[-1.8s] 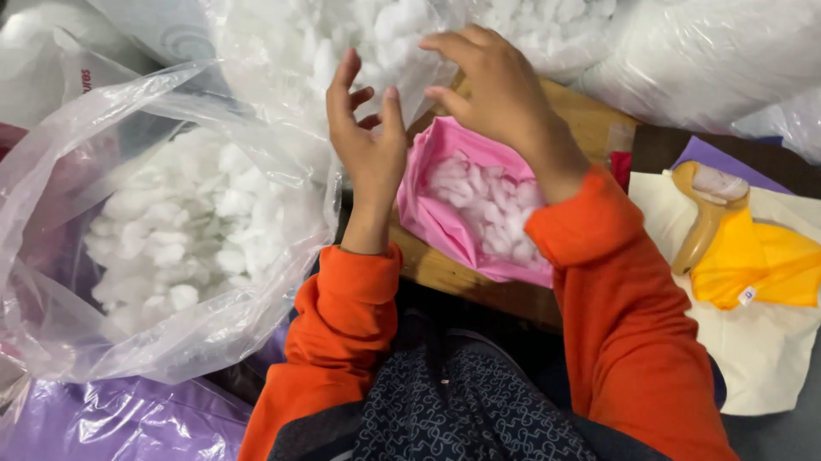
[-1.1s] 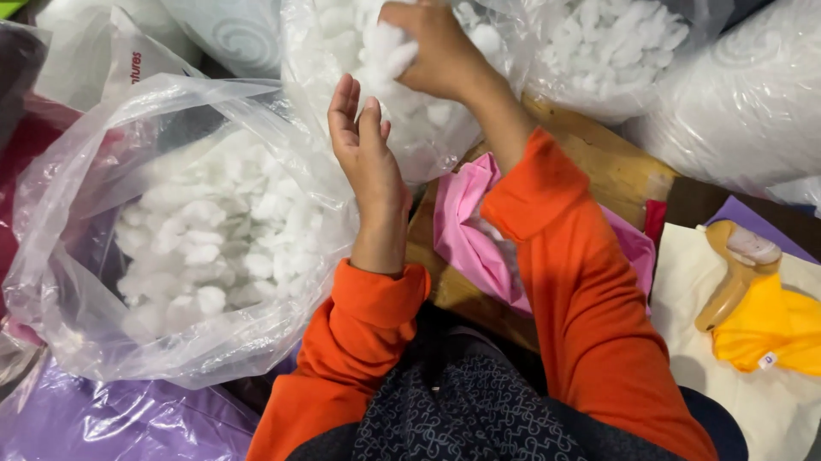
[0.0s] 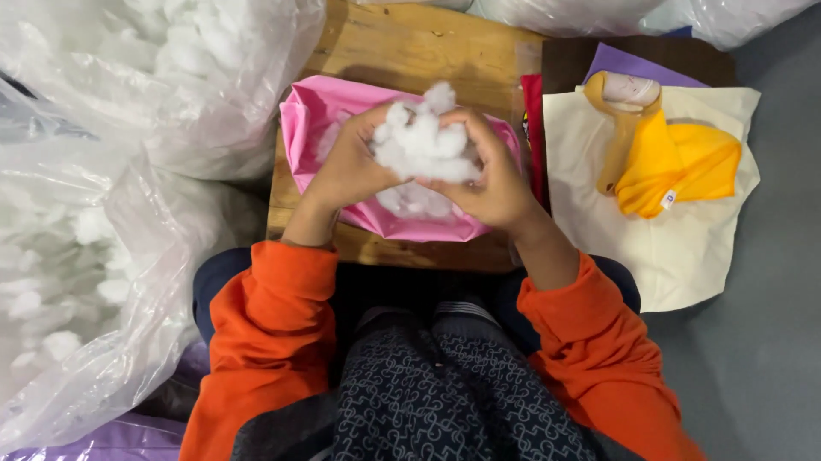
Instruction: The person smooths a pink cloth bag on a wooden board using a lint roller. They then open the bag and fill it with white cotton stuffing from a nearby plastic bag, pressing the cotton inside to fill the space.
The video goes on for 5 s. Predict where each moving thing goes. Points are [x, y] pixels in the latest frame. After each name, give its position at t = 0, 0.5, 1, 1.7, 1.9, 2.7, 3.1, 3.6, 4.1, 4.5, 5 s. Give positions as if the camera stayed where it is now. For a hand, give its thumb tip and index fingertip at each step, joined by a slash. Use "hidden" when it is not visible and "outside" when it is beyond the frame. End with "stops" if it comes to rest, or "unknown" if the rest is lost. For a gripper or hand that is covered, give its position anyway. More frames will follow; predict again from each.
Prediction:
handful of white cotton stuffing: [423, 141] [344, 125] [392, 115] [371, 131] [337, 120] [373, 122] [369, 117] [402, 144] [322, 119] [364, 128] [376, 145]
left hand: [436, 175]/[432, 125] [374, 131]/[366, 114] [396, 139]/[406, 115] [375, 157]/[372, 135] [340, 145]/[325, 123] [383, 154]/[389, 126] [385, 144]/[387, 111] [392, 149]/[415, 90] [321, 101]/[340, 89] [356, 126]/[368, 83] [394, 145]/[399, 136]
right hand: [417, 178]/[435, 128] [488, 168]/[488, 151] [472, 169]/[457, 162] [462, 167]/[459, 145] [443, 174]/[440, 135] [434, 146]/[437, 138] [431, 153]/[434, 136] [422, 166]/[423, 120] [461, 199]/[463, 194] [401, 205]/[394, 206] [420, 157]/[421, 156]

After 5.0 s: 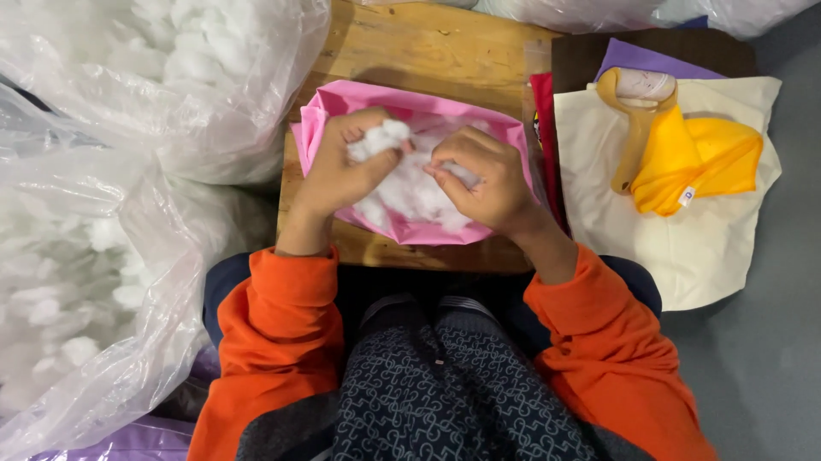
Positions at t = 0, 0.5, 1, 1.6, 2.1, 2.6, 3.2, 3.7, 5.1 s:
pink cloth bag: [410, 164] [410, 164] [410, 164] [413, 162] [411, 170] [420, 173] [417, 176] [426, 180] [422, 172]
handful of white cotton stuffing: [385, 154] [416, 156] [363, 130] hidden hidden hidden hidden hidden hidden
left hand: [403, 154]/[408, 144] [407, 127]/[404, 88] [365, 106]/[367, 110] [382, 179]/[388, 165] [396, 181]/[403, 174] [393, 171]/[400, 145] [429, 243]/[412, 180] [387, 155]/[392, 155] [388, 175]/[388, 150]
right hand: [430, 164]/[431, 164] [427, 183]/[438, 127] [471, 135]/[472, 148] [411, 165]/[402, 150] [424, 228]/[418, 190] [471, 157]/[472, 139] [446, 220]/[447, 212] [465, 185]/[460, 176] [462, 184]/[463, 164]

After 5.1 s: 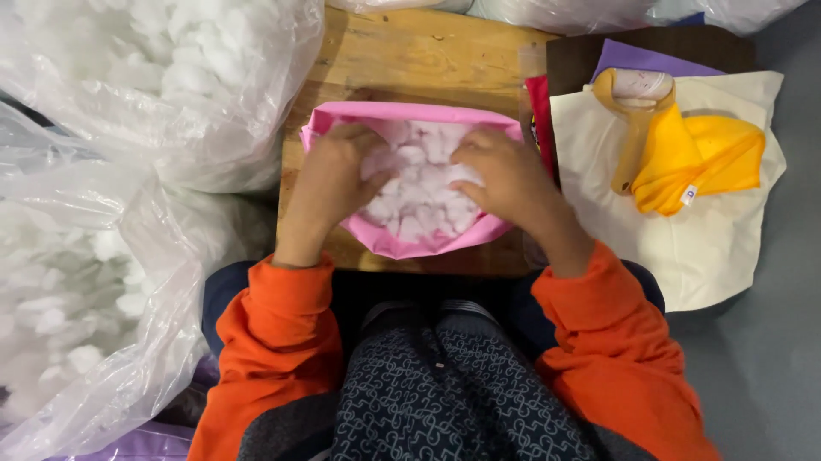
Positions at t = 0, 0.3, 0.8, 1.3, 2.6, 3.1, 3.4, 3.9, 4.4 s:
pink cloth bag: [417, 177] [419, 177] [429, 135] [424, 156] [411, 183] stops
handful of white cotton stuffing: hidden hidden hidden hidden hidden hidden hidden outside [329, 219]
left hand: [383, 181]/[383, 156] [320, 143]/[298, 145] [271, 104]/[273, 114] [278, 146]/[276, 127] [192, 156]/[150, 127] outside [141, 327]/[35, 311] [30, 363]/outside [384, 303]/[313, 140]
right hand: [456, 188]/[457, 168] [517, 224]/[548, 205] [588, 168]/[621, 179] [540, 155]/[556, 136] [321, 216]/[296, 171] [59, 322]/outside [168, 273]/[140, 261] [26, 364]/outside [332, 243]/[296, 171]

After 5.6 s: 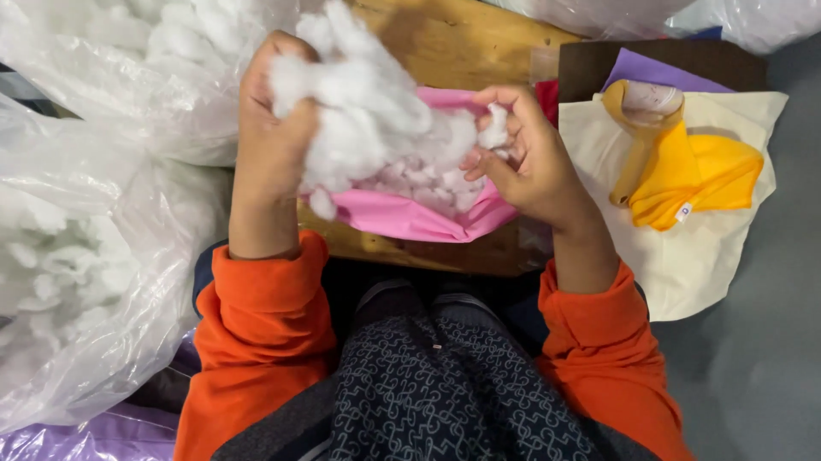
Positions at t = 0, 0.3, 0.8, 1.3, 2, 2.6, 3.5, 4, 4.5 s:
pink cloth bag: [417, 173] [417, 173] [417, 163] [419, 172] [419, 172] [426, 163] [424, 166] [436, 163] [436, 163]
handful of white cotton stuffing: [353, 113] [404, 138] [403, 137] [422, 139] [411, 144] [297, 129] [345, 142] [358, 137] [428, 151]
left hand: [319, 108]/[312, 79] [392, 130]/[416, 112] [380, 119]/[398, 107] [413, 137]/[418, 120] [411, 130]/[413, 117] [275, 91]/[256, 84] [343, 127]/[340, 110] [355, 119]/[352, 107] [434, 159]/[440, 144]
right hand: [466, 156]/[475, 106] [471, 167]/[451, 130] [458, 177]/[467, 175] [461, 166]/[470, 113] [424, 189]/[434, 145] [438, 180]/[423, 144] [457, 172]/[461, 156] [518, 159]/[505, 153] outside/[592, 436]

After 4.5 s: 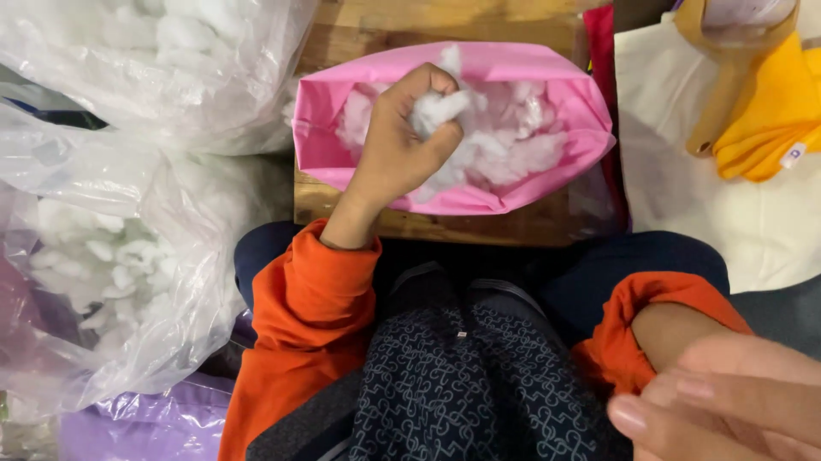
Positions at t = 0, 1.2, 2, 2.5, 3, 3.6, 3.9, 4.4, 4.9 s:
pink cloth bag: [455, 128] [455, 128] [455, 128] [452, 125] [455, 123] [475, 119] [475, 119] [456, 133] [457, 135]
handful of white cotton stuffing: [443, 115] [445, 106] [451, 94] [367, 62] [398, 57] [428, 98] [300, 79] [393, 82] [379, 64]
left hand: [451, 123]/[455, 105] [441, 82]/[444, 92] [499, 136]/[476, 78] [420, 76]/[400, 46] [426, 77]/[434, 55] [440, 85]/[447, 116] [340, 60]/[363, 89] [380, 113]/[386, 56] [386, 59]/outside
right hand: outside/[650, 432] [464, 135]/[447, 127] [469, 114]/[495, 113] [526, 126]/[506, 118] [489, 142]/[481, 121] [483, 119]/[479, 109] [435, 126]/[417, 109] [428, 202]/[428, 201] [500, 108]/[489, 64]

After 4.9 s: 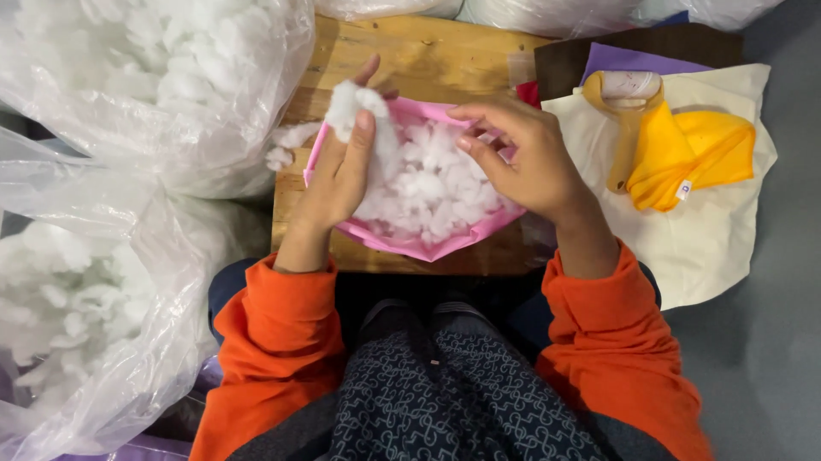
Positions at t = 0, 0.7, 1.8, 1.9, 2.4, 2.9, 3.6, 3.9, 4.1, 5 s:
handful of white cotton stuffing: [359, 118] [386, 117] [305, 118] [322, 96] [402, 169] hidden hidden hidden hidden hidden
left hand: [366, 113]/[374, 63] [412, 140]/[402, 109] [314, 80]/[319, 82] [371, 110]/[367, 112] [438, 185]/[435, 163] [415, 195]/[421, 171] [400, 195]/[407, 162] [377, 194]/[382, 174] [387, 200]/[385, 180] [218, 296]/[142, 268]
right hand: [455, 154]/[444, 121] [472, 172]/[470, 133] [435, 174]/[426, 130] [416, 173]/[422, 117] [470, 171]/[468, 171] [461, 200]/[456, 189] [460, 164]/[453, 150] [451, 194]/[438, 178] [427, 175]/[422, 163] [193, 246]/[156, 240]

